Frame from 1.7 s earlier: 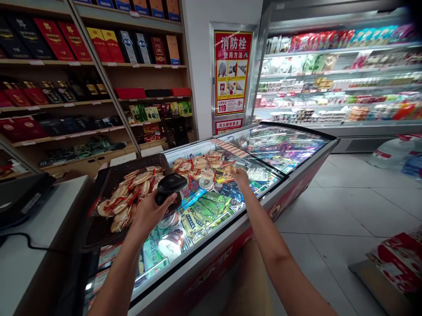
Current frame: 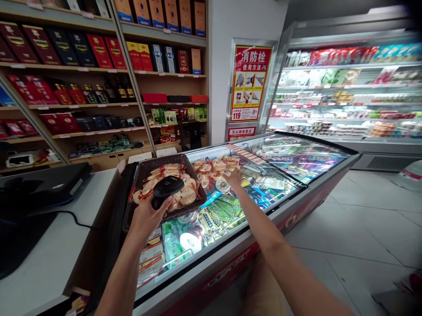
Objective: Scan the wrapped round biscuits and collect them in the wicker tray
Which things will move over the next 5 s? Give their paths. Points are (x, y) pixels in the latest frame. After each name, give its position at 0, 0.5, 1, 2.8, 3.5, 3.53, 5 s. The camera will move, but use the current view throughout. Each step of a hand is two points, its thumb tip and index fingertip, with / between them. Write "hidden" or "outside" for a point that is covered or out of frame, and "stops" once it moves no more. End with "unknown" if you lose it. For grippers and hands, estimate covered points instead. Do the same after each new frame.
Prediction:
black handheld barcode scanner: (167, 188) (193, 183) (192, 188) (190, 189) (199, 191) (197, 192) (200, 188)
left hand: (173, 197)/(166, 205) (198, 191)/(189, 196) (197, 196)/(189, 200) (195, 199)/(186, 204) (204, 203)/(195, 206) (201, 204)/(192, 206) (206, 197)/(197, 201)
right hand: (223, 174)/(234, 169) (223, 180)/(229, 171) (229, 186)/(232, 173) (228, 180)/(236, 172) (226, 176)/(229, 173) (224, 176)/(227, 173) (229, 185)/(235, 179)

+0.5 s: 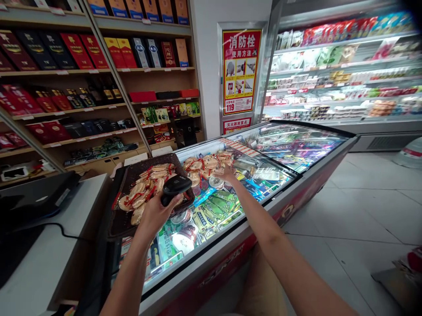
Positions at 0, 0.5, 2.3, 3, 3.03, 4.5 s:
black handheld barcode scanner: (176, 186) (175, 192) (172, 194) (181, 195) (179, 196) (183, 191)
wrapped round biscuit: hidden hidden (219, 175) (209, 181) (207, 181) hidden
left hand: (181, 195)/(174, 199) (179, 201)/(173, 205) (176, 205)/(170, 208) (184, 208)/(179, 210) (182, 209)/(176, 211) (188, 201)/(181, 205)
right hand: (214, 177)/(221, 167) (218, 185)/(221, 171) (219, 178)/(227, 169) (211, 176)/(216, 171) (209, 176)/(214, 171) (220, 182)/(226, 176)

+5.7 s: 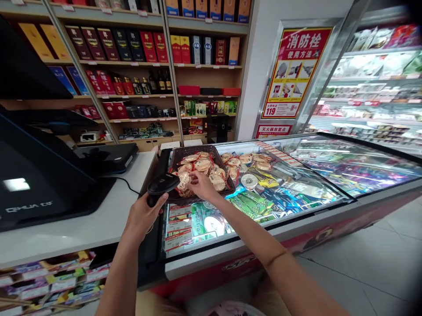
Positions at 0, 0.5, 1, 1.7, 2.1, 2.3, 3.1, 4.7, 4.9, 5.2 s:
black handheld barcode scanner: (163, 185) (200, 174) (232, 172) (202, 176) (168, 181) (176, 178) (226, 165) (207, 168) (212, 168) (220, 169)
wrapped round biscuit: hidden (237, 169) (235, 169) (231, 168) (205, 154) hidden hidden hidden hidden hidden
wrapped round biscuit: hidden hidden hidden hidden hidden hidden hidden (229, 163) (229, 163) (238, 177)
left hand: (167, 194)/(161, 203) (205, 183)/(196, 189) (239, 180)/(226, 180) (207, 184)/(198, 190) (173, 190)/(167, 196) (181, 186)/(174, 195) (231, 173)/(222, 174) (210, 176)/(203, 182) (216, 176)/(208, 181) (225, 178)/(215, 182)

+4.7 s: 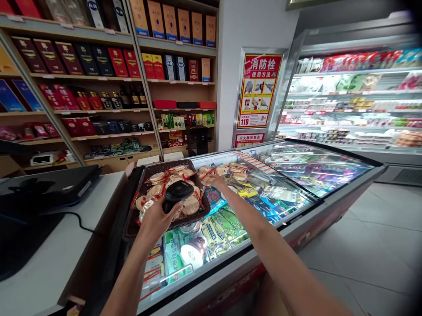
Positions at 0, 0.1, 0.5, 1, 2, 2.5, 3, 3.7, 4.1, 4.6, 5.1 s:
black handheld barcode scanner: (178, 192) (183, 192) (192, 192) (189, 197) (139, 205) (162, 197) (191, 191) (190, 201) (138, 209) (168, 198) (200, 192)
wrapped round biscuit: (207, 178) (207, 178) (217, 193) (218, 210) (175, 179) hidden hidden hidden hidden hidden hidden
wrapped round biscuit: hidden hidden hidden hidden hidden hidden hidden (200, 180) (161, 182) hidden hidden
left hand: (181, 202)/(174, 208) (187, 201)/(179, 207) (197, 202)/(188, 207) (194, 207)/(185, 211) (142, 216)/(138, 225) (166, 207)/(159, 216) (196, 201)/(187, 205) (194, 213)/(185, 212) (142, 222)/(138, 227) (172, 209)/(164, 216) (204, 200)/(195, 203)
right hand: (204, 182)/(213, 174) (204, 184)/(211, 177) (218, 196)/(220, 183) (216, 210)/(215, 198) (177, 171)/(182, 166) (202, 182)/(207, 176) unknown

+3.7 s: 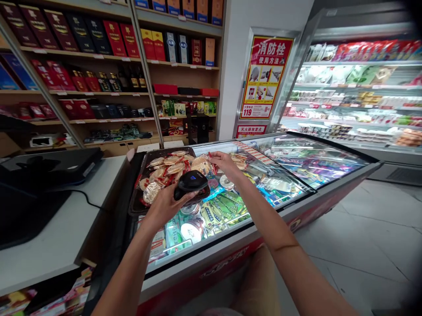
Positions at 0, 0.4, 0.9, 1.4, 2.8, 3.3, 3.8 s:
black handheld barcode scanner: (191, 183) (142, 188) (170, 180) (201, 176) (157, 182) (195, 173) (196, 177)
wrapped round biscuit: (200, 165) (163, 166) hidden hidden hidden hidden hidden
left hand: (194, 193)/(186, 193) (146, 199)/(141, 204) (174, 189)/(166, 196) (204, 183)/(195, 186) (162, 192)/(156, 199) (198, 180)/(190, 185) (199, 186)/(191, 190)
right hand: (207, 159)/(208, 157) (166, 162)/(166, 159) (223, 157)/(228, 154) (231, 174)/(235, 168) (200, 163)/(204, 159) (242, 154)/(246, 155) unknown

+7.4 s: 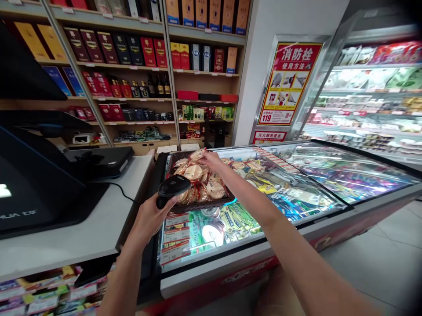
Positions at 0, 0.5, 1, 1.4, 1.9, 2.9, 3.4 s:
black handheld barcode scanner: (174, 187) (187, 179) (224, 176) (228, 180) (211, 184) (181, 186) (210, 179)
wrapped round biscuit: hidden hidden (253, 166) (258, 168) (235, 176) hidden hidden
left hand: (177, 197)/(171, 204) (191, 189)/(184, 195) (229, 183)/(220, 186) (234, 188)/(223, 190) (215, 195)/(207, 194) (185, 196)/(180, 201) (214, 187)/(205, 194)
right hand: (199, 151)/(201, 153) (220, 151)/(222, 149) (252, 168)/(254, 166) (259, 169)/(265, 160) (234, 166)/(235, 163) (226, 151)/(229, 147) (237, 166)/(238, 164)

